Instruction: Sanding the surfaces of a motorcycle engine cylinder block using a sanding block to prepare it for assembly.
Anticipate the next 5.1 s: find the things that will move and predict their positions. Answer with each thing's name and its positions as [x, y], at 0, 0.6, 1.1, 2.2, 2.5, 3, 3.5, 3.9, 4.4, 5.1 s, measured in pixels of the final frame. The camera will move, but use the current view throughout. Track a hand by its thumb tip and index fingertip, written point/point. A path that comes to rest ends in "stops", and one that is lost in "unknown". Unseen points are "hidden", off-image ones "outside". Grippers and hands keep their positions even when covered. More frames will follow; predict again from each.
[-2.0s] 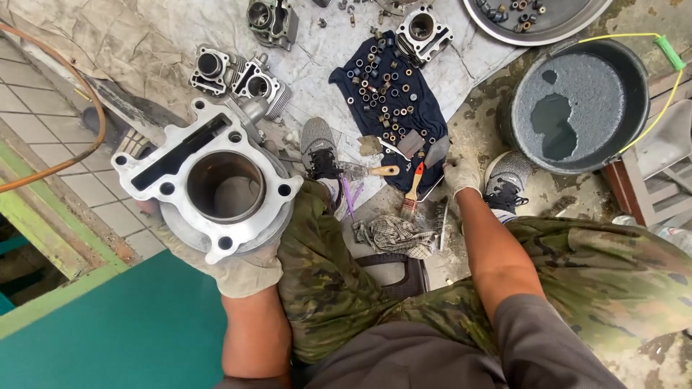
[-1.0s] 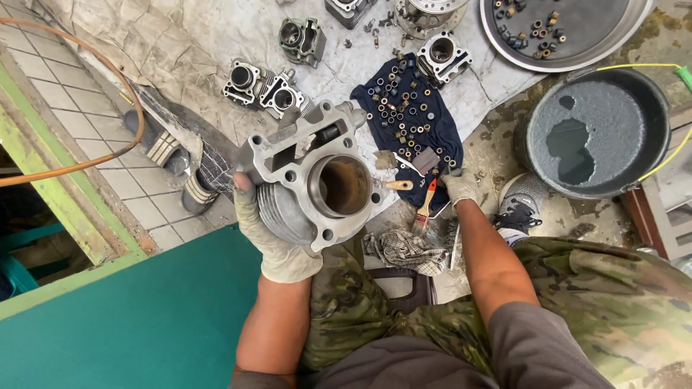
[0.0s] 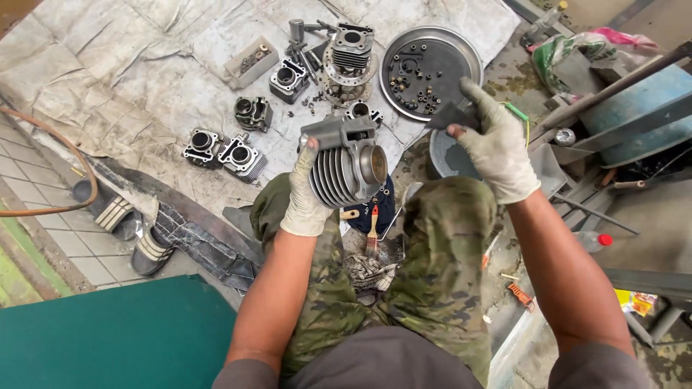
finned aluminium cylinder block: [344, 164] [386, 180] [395, 174] [399, 169] [400, 168] [395, 172] [376, 196] [362, 178] [352, 216] [377, 173]
dark grey sandpaper piece: [452, 116] [455, 181] [426, 186] [428, 183] [447, 187] [447, 170] [409, 194] [389, 208] hidden hidden
folded brownish-grey sandpaper: [364, 194] [364, 194] [364, 194] [364, 194] [364, 194] [364, 194] [364, 194] [364, 194] [364, 198] [438, 155]
left hand: [316, 139]/[327, 124] [378, 153]/[384, 144] [396, 139]/[400, 139] [405, 137]/[411, 129] [405, 140]/[411, 135] [395, 141]/[401, 134] [322, 158]/[367, 153] [339, 163]/[347, 167] [324, 207]/[324, 208] [356, 141]/[373, 135]
right hand: [443, 129]/[459, 82] [452, 188]/[462, 181] [440, 207]/[433, 203] [447, 207]/[425, 196] [460, 193]/[459, 185] [456, 172]/[456, 167] [403, 195]/[396, 197] [386, 193]/[387, 189] [371, 198]/[363, 189] [424, 160]/[429, 155]

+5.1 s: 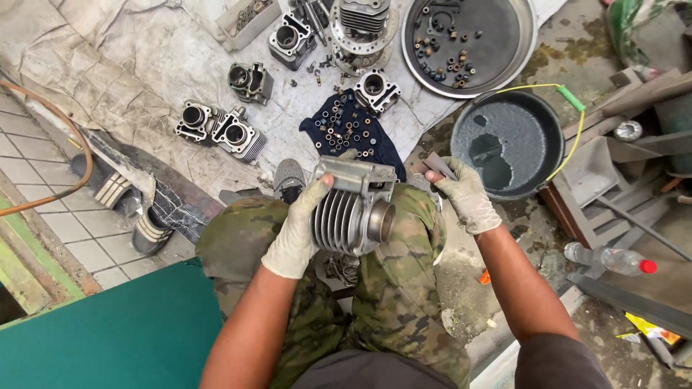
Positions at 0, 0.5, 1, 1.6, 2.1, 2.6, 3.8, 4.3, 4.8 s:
finned aluminium cylinder block: [354, 209] [366, 210] [377, 201] [387, 206] [382, 205] [385, 204] [382, 209] stops
folded brownish-grey sandpaper: [439, 166] [444, 231] [453, 243] [430, 238] [440, 256] [416, 253] hidden hidden hidden
left hand: [324, 177]/[355, 152] [354, 174]/[370, 163] [375, 162]/[388, 155] [389, 169]/[402, 166] [379, 175]/[393, 167] [384, 172]/[399, 165] [388, 178]/[400, 170] stops
right hand: [421, 172]/[428, 164] [430, 234]/[429, 216] [446, 244]/[446, 210] [431, 237]/[427, 222] [438, 252]/[432, 226] [435, 256]/[413, 255] [427, 257]/[400, 238] [427, 245]/[408, 221] [435, 286]/[404, 246]

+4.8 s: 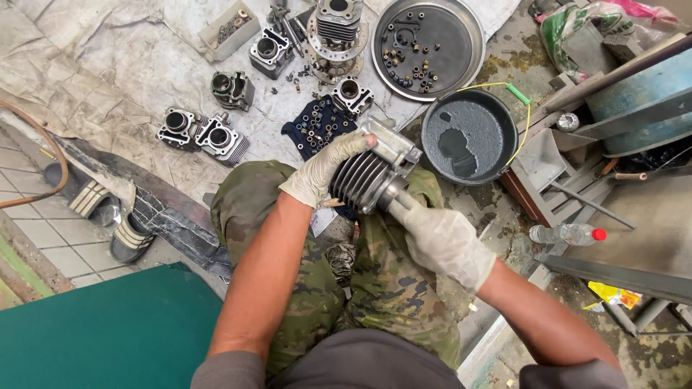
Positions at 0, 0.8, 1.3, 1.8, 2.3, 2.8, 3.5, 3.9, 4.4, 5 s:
left hand: [379, 137]/[389, 128] [375, 140]/[385, 130] [372, 139]/[382, 131] [377, 135]/[388, 128] [371, 138]/[386, 127] [366, 137]/[383, 127] [363, 137]/[380, 122] [379, 141]/[393, 129] [370, 139]/[384, 123] [379, 142]/[392, 130]
right hand: [422, 243]/[393, 208] [411, 225]/[384, 201] [400, 243]/[377, 205] [406, 239]/[381, 205] [404, 239]/[382, 208] [478, 204]/[477, 179] [405, 249]/[380, 212] [398, 255]/[378, 214] [424, 240]/[382, 202] [389, 231]/[383, 206]

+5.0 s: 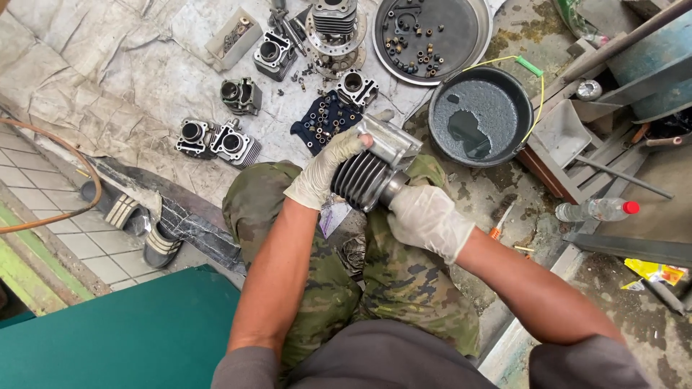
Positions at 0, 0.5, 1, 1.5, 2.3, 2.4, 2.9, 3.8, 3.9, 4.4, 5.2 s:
left hand: [373, 131]/[388, 119] [381, 131]/[394, 119] [375, 134]/[387, 122] [376, 134]/[387, 122] [377, 130]/[388, 117] [377, 130]/[386, 116] [374, 134]/[385, 116] [377, 134]/[390, 121] [377, 132]/[390, 122] [394, 137]/[404, 122] [388, 137]/[401, 126]
right hand: [399, 221]/[391, 197] [390, 239]/[384, 234] [421, 239]/[390, 196] [419, 242]/[390, 196] [430, 224]/[397, 198] [426, 215]/[401, 201] [392, 223]/[390, 209] [399, 235]/[380, 214] [417, 244]/[388, 203] [412, 244]/[388, 201] [418, 242]/[396, 203]

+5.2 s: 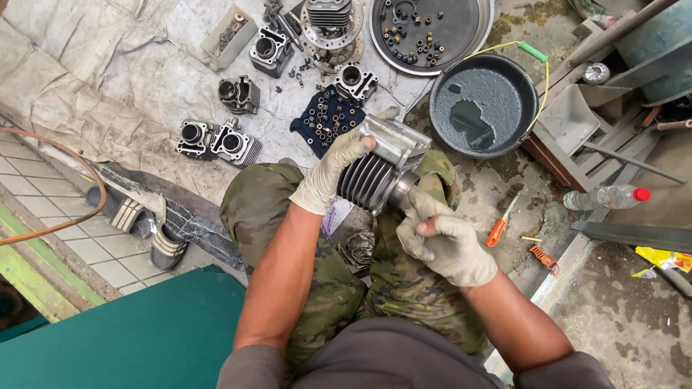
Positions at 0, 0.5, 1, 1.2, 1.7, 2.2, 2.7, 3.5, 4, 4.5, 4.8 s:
finned aluminium cylinder block: [382, 165] [378, 168] [377, 166] [377, 162] [376, 167] [375, 168] [372, 164] [371, 157] [377, 178] [387, 187] [377, 180]
folded brownish-grey sandpaper: hidden hidden hidden hidden hidden hidden hidden [429, 197] [409, 200] hidden hidden
left hand: [384, 133]/[397, 120] [386, 142]/[394, 121] [379, 133]/[391, 119] [382, 131]/[393, 117] [384, 136]/[391, 121] [376, 135]/[387, 118] [368, 136]/[385, 111] [366, 123]/[376, 108] [369, 158]/[378, 129] [370, 195]/[389, 130] [371, 179]/[382, 124]
right hand: [420, 237]/[396, 198] [435, 228]/[402, 198] [444, 227]/[403, 190] [443, 226]/[401, 189] [440, 238]/[399, 204] [428, 221]/[390, 196] [399, 217]/[391, 203] [450, 209]/[443, 199] [406, 207]/[386, 203] [402, 244]/[377, 213] [429, 250]/[394, 216]

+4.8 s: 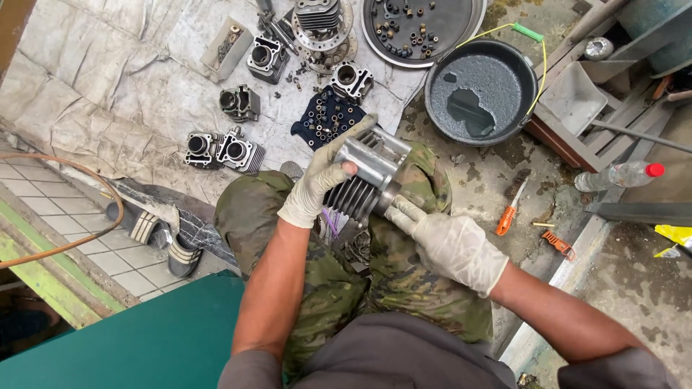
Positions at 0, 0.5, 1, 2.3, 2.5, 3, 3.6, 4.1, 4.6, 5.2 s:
finned aluminium cylinder block: [365, 174] [361, 176] [369, 171] [369, 182] [370, 176] [373, 178] [364, 184] [394, 168] [373, 179] [358, 185]
left hand: [357, 173]/[368, 118] [349, 167]/[363, 122] [359, 160]/[374, 117] [352, 177]/[361, 120] [355, 169]/[368, 120] [363, 172]/[376, 121] [351, 203]/[361, 135] [376, 194]/[385, 106] [397, 208]/[351, 134] [372, 202]/[336, 156]
right hand: [428, 240]/[390, 209] [413, 249]/[385, 204] [406, 229]/[390, 209] [404, 230]/[379, 198] [423, 237]/[393, 203] [401, 238]/[378, 203] [379, 227]/[367, 207] [398, 220]/[395, 201] [404, 213]/[388, 201] [393, 235]/[370, 198]

